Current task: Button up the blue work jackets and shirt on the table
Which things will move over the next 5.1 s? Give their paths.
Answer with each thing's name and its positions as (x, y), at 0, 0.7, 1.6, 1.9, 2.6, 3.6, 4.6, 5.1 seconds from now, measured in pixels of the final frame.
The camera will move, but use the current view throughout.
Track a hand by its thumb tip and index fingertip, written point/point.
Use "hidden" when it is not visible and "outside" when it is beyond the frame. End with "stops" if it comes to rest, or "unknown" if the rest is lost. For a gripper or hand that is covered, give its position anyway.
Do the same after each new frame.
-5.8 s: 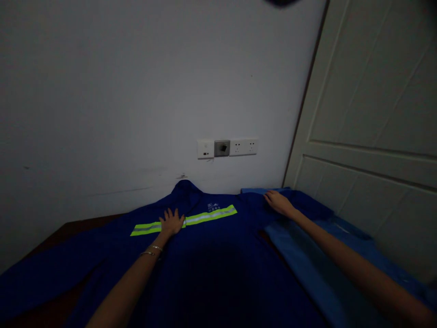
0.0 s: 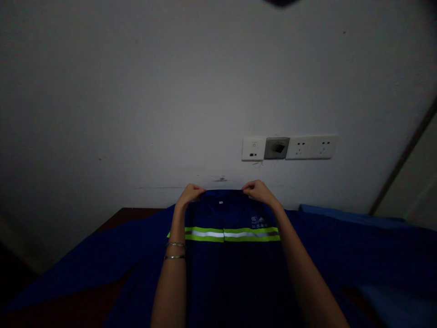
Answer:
left hand: (206, 190)/(201, 197) (207, 188)/(204, 195) (223, 208)/(223, 208) (216, 201)/(217, 198) (214, 194)/(216, 194) (214, 189)/(216, 190) (216, 191)/(218, 193) (214, 195)/(216, 196)
right hand: (245, 192)/(242, 192) (229, 201)/(225, 191) (231, 194)/(230, 194) (231, 193)/(231, 193) (212, 211)/(212, 211) (224, 205)/(224, 202) (238, 190)/(238, 188) (240, 189)/(240, 193)

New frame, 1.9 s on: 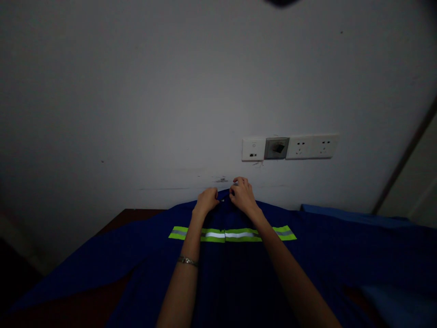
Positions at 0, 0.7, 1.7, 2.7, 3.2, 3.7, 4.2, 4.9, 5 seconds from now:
left hand: (217, 202)/(217, 199) (215, 194)/(217, 195) (214, 190)/(217, 191) (216, 192)/(219, 194) (215, 196)/(217, 197) (217, 190)/(220, 190) (219, 191)/(221, 191) (211, 205)/(210, 207) (210, 205)/(210, 207)
right hand: (232, 194)/(231, 194) (213, 211)/(213, 212) (224, 206)/(225, 203) (239, 191)/(238, 188) (240, 190)/(241, 193) (229, 189)/(231, 191) (215, 200)/(214, 202) stops

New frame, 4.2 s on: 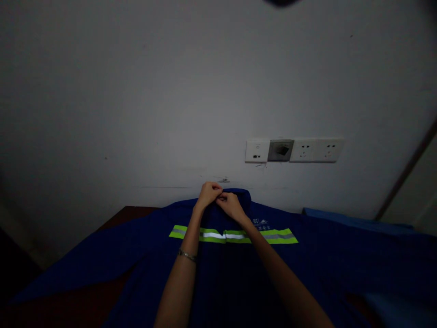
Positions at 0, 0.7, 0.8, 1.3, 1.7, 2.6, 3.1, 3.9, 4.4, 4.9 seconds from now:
left hand: (220, 191)/(223, 191) (212, 205)/(211, 207) (211, 205)/(211, 207) (209, 202)/(204, 206) (208, 202)/(206, 204) (212, 198)/(211, 206) (211, 197)/(211, 204) (241, 215)/(241, 217) (233, 220)/(235, 211) (229, 216)/(229, 209)
right hand: (217, 200)/(216, 202) (216, 203)/(216, 204) (216, 203)/(216, 204) (218, 201)/(218, 201) (217, 198)/(216, 199) (216, 214)/(215, 208) (222, 210)/(222, 206) (244, 198)/(244, 200) (248, 189)/(247, 193) (248, 195)/(252, 199)

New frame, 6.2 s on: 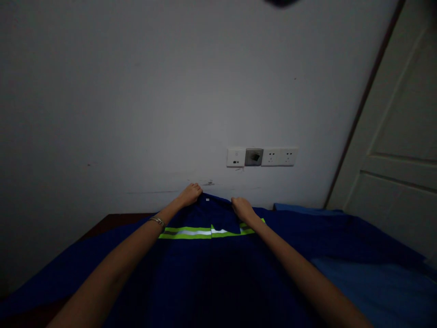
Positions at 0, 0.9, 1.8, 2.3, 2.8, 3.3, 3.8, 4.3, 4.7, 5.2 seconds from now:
left hand: (199, 194)/(200, 195) (199, 199)/(198, 196) (189, 206)/(189, 200) (202, 229)/(207, 220) (196, 227)/(201, 226) (193, 209)/(187, 207) (192, 194)/(191, 194) (189, 200)/(189, 198) (206, 232)/(208, 224) (202, 230)/(201, 232)

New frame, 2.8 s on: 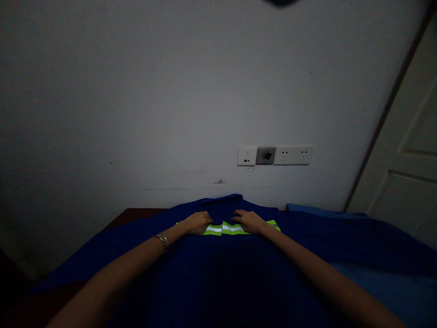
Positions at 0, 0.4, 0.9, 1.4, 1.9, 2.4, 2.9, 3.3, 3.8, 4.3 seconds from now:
dark blue work jacket with reflective stripe: (222, 269) (222, 267) (223, 264) (222, 263) (222, 265) (222, 271) (222, 275) (222, 276) (223, 282) (218, 288)
left hand: (207, 223)/(212, 222) (204, 206)/(198, 204) (203, 191)/(202, 192) (200, 197)/(200, 195) (217, 228)/(218, 220) (212, 226)/(212, 228) (205, 233)/(213, 230) (225, 241)/(228, 225) (220, 236)/(223, 227) (138, 224)/(138, 223)
right hand: (241, 222)/(232, 220) (230, 192)/(227, 197) (233, 192)/(230, 193) (239, 194)/(238, 195) (229, 203)/(230, 200) (233, 228)/(227, 225) (241, 232)/(230, 229) (237, 234)/(228, 227) (237, 234)/(230, 226) (203, 262)/(194, 256)

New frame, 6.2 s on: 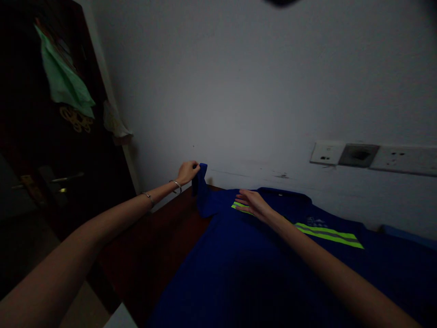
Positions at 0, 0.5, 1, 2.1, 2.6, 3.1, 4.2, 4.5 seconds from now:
dark blue work jacket with reflective stripe: (263, 265) (268, 260) (271, 262) (287, 276) (294, 281) (280, 267) (279, 262) (279, 261)
left hand: (200, 166)/(199, 167) (247, 205)/(248, 205) (234, 200)/(241, 195) (286, 184)/(286, 183) (234, 180)/(234, 183) (235, 197)/(235, 199) (220, 212)/(221, 213) (218, 212)/(219, 214)
right hand: (239, 193)/(238, 191) (242, 193)/(241, 189) (251, 205)/(250, 195) (293, 199)/(288, 179) (377, 222)/(363, 201) outside/(412, 310) outside/(408, 318) outside

